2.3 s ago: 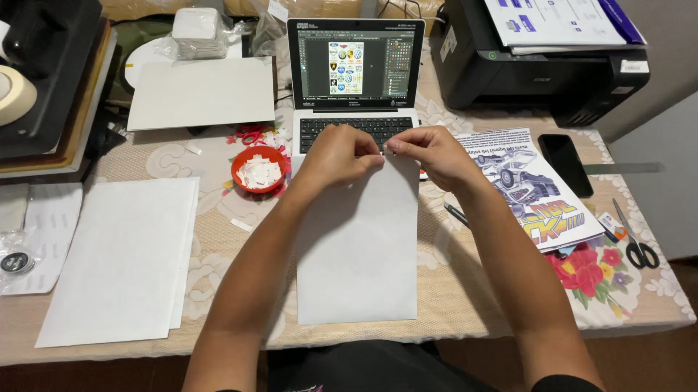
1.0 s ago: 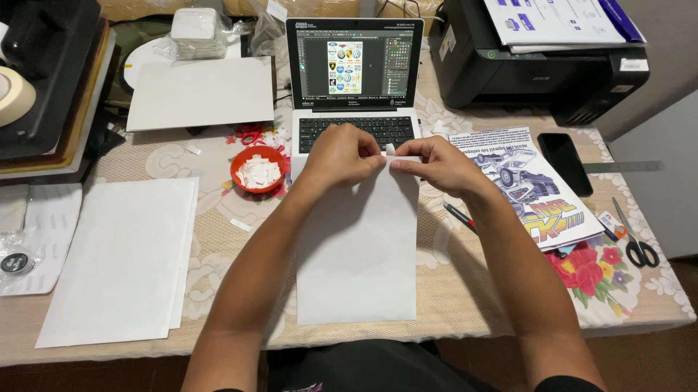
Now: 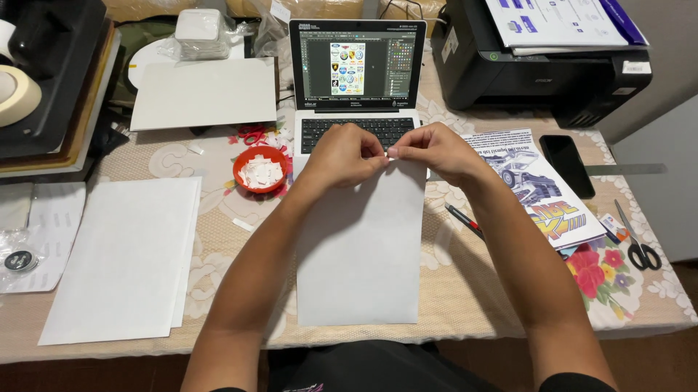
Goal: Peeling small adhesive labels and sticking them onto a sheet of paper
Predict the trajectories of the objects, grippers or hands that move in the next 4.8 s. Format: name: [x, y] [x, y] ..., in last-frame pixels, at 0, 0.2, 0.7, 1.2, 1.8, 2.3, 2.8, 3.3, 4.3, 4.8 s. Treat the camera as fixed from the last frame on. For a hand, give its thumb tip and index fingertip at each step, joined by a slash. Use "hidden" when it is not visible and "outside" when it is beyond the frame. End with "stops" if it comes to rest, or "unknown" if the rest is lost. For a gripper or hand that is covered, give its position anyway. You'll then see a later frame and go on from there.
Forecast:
right hand: [391, 155]/[391, 157] [398, 166]/[396, 162] [392, 176]/[387, 152] [399, 167]/[392, 160] [399, 151]/[397, 148] [399, 175]/[395, 153] [401, 146]/[401, 119] [396, 166]/[391, 130] [397, 158]/[393, 152] [396, 168]/[392, 143]

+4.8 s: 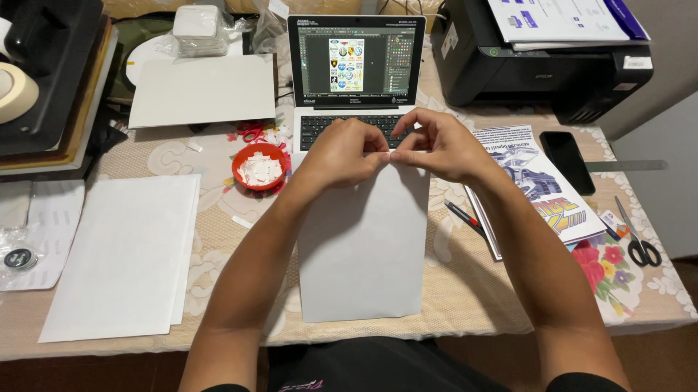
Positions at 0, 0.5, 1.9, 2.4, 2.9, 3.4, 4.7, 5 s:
white paper sheet: [362, 234] [364, 235] [368, 236] [362, 232] [371, 229] [377, 229] [375, 256] [375, 256]
left hand: [386, 156]/[386, 157] [388, 158]/[389, 158] [335, 175]/[331, 141] [322, 168]/[319, 136] [318, 186]/[314, 170] [310, 212]/[309, 188] [253, 167]/[253, 161] [265, 175]/[256, 163]
right hand: [395, 165]/[392, 140] [394, 173]/[394, 144] [409, 169]/[417, 144] [417, 201]/[416, 171] [407, 229]/[408, 215] [412, 205]/[406, 189] [365, 210]/[365, 201] [368, 209]/[366, 203]

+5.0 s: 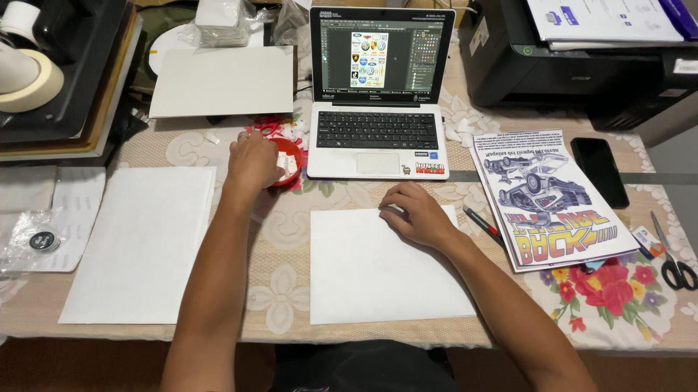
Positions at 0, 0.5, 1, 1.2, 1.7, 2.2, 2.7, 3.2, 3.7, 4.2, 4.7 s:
small white adhesive label: hidden [272, 152] [356, 159] [362, 160] [369, 159] [373, 157] [371, 160] [378, 157] [350, 171] [354, 180] [359, 195]
small white label backing: hidden hidden hidden hidden hidden hidden [373, 175] [387, 144] [463, 134] hidden hidden
left hand: [281, 172]/[272, 159] [273, 152]/[270, 149] [349, 158]/[347, 151] [360, 165]/[363, 156] [363, 168]/[369, 155] [366, 165]/[372, 157] [359, 160]/[365, 154] [374, 165]/[377, 158] [346, 173]/[349, 167] [346, 186]/[343, 177] [352, 195]/[348, 185]
right hand: [383, 213]/[381, 206] [385, 210]/[382, 203] [360, 170]/[362, 163] [367, 169]/[368, 162] [370, 167]/[374, 159] [384, 157]/[380, 155] [382, 175]/[380, 175] [385, 160]/[381, 157] [466, 137]/[461, 127] [372, 201]/[367, 179] [366, 198]/[362, 192]

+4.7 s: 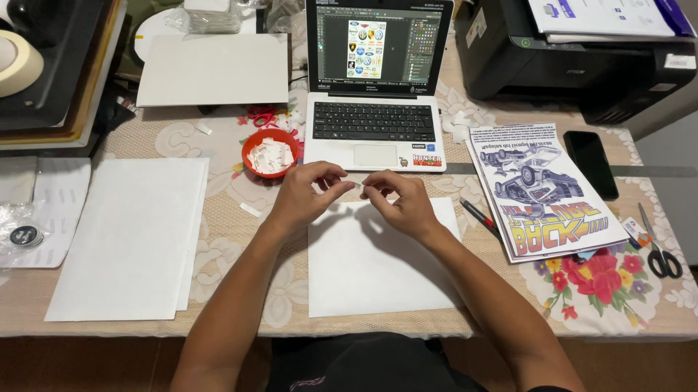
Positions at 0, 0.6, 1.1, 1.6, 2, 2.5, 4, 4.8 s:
white paper sheet: [384, 256] [384, 256] [384, 256] [384, 256] [384, 256] [390, 250] [387, 242] [390, 243]
small white adhesive label: [358, 187] [363, 193] [367, 195] [359, 193] [356, 191] [358, 181] [344, 181] [345, 189]
left hand: [351, 187]/[347, 177] [354, 200]/[345, 183] [335, 252]/[323, 207] [338, 252]/[327, 208] [338, 249]/[328, 207] [347, 213]/[345, 191] [345, 192]/[335, 184] [343, 198]/[332, 176]
right hand: [365, 190]/[361, 184] [370, 187]/[368, 181] [374, 190]/[378, 181] [367, 187]/[378, 191] [365, 187]/[379, 200] [362, 176]/[361, 171] [353, 177]/[350, 176] [358, 189]/[344, 175]

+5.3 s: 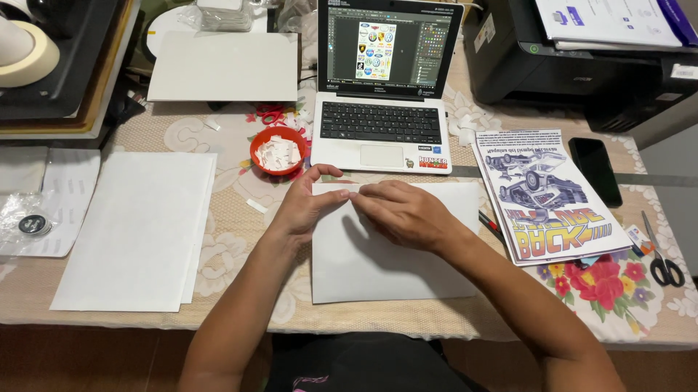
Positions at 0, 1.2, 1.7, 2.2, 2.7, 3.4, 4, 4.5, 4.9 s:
white paper sheet: [395, 242] [397, 244] [397, 244] [397, 243] [395, 242] [395, 243] [399, 236] [380, 251] [371, 257]
left hand: [349, 195]/[339, 175] [348, 200]/[334, 176] [353, 200]/[335, 176] [347, 198]/[335, 179] [348, 195]/[333, 174] [347, 196]/[333, 172] [341, 188]/[332, 171] [320, 204]/[322, 192] [301, 201]/[303, 202]
right hand: [369, 210]/[350, 193] [354, 193]/[349, 173] [362, 198]/[352, 178] [356, 202]/[350, 184] [358, 192]/[346, 181] [357, 192]/[359, 195] [416, 187]/[423, 190] [397, 196]/[402, 199] [382, 207]/[386, 207]

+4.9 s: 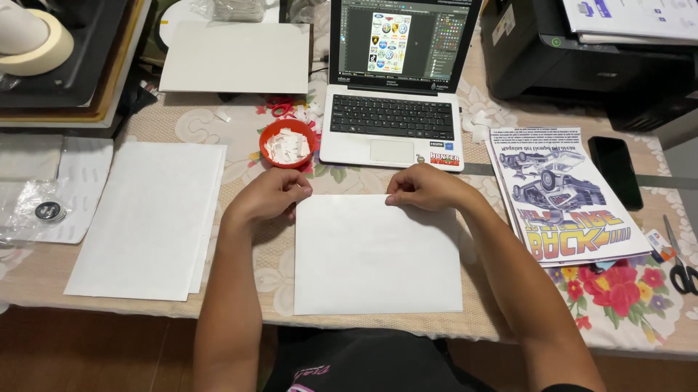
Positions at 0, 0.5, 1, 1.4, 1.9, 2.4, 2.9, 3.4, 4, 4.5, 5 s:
small white adhesive label: hidden hidden hidden hidden hidden [343, 124] [361, 124] [296, 103] hidden hidden hidden
small clump of white labels: hidden hidden hidden hidden hidden [356, 132] [377, 149] [330, 136] [327, 140] [348, 141] [374, 136]
left hand: [308, 194]/[310, 195] [305, 197]/[303, 190] [273, 153]/[274, 147] [295, 157]/[293, 148] [290, 149]/[290, 147] [324, 123]/[329, 125] [344, 119]/[348, 120] [279, 104]/[282, 104] [321, 148]/[319, 129] [291, 133]/[297, 131] [359, 162]/[358, 155]
right hand: [390, 202]/[394, 202] [394, 215]/[395, 197] [397, 216]/[400, 195] [396, 210]/[396, 193] [397, 209]/[396, 195] [382, 167]/[386, 139] [380, 144]/[381, 133] [334, 130]/[334, 121] [333, 138]/[330, 131] [345, 143]/[346, 138] [375, 141]/[377, 140]

